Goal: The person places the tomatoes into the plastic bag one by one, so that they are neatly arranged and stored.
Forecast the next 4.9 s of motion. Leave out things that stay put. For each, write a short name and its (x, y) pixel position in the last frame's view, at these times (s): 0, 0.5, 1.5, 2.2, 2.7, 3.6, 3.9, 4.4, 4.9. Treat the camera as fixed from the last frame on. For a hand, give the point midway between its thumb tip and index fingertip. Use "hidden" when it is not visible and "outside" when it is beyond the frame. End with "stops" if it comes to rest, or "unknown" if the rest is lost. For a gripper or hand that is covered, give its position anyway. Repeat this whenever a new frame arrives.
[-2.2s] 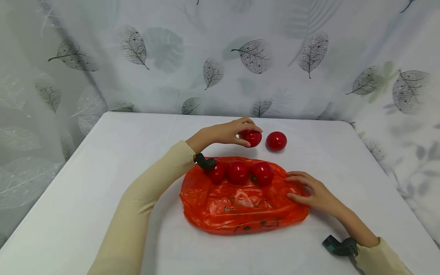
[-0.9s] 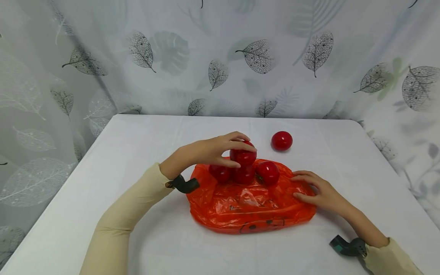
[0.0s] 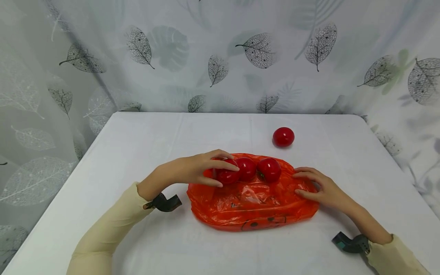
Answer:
red tomato: (227, 171) (223, 188) (220, 201) stops
left hand: (230, 180) (226, 196) (224, 207) (223, 205) (228, 191) (259, 163) (267, 155) (277, 145) (281, 135)

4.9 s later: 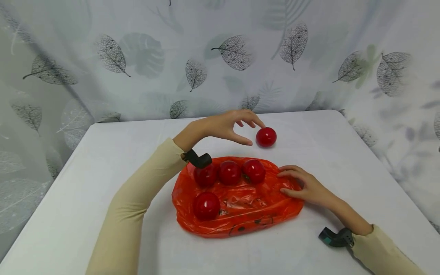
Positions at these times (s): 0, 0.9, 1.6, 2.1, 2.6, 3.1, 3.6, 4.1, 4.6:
red tomato: (266, 137) (266, 137) (266, 137) (268, 136) (270, 138) (266, 135) (255, 133) (245, 135) (237, 139)
left hand: (259, 136) (272, 133) (278, 136) (274, 138) (277, 140) (273, 138) (262, 137) (251, 140) (244, 143)

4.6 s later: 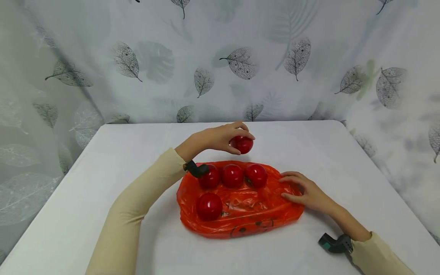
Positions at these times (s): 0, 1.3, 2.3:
red tomato: (242, 143) (249, 190) (241, 210)
left hand: (249, 147) (253, 202) (245, 220)

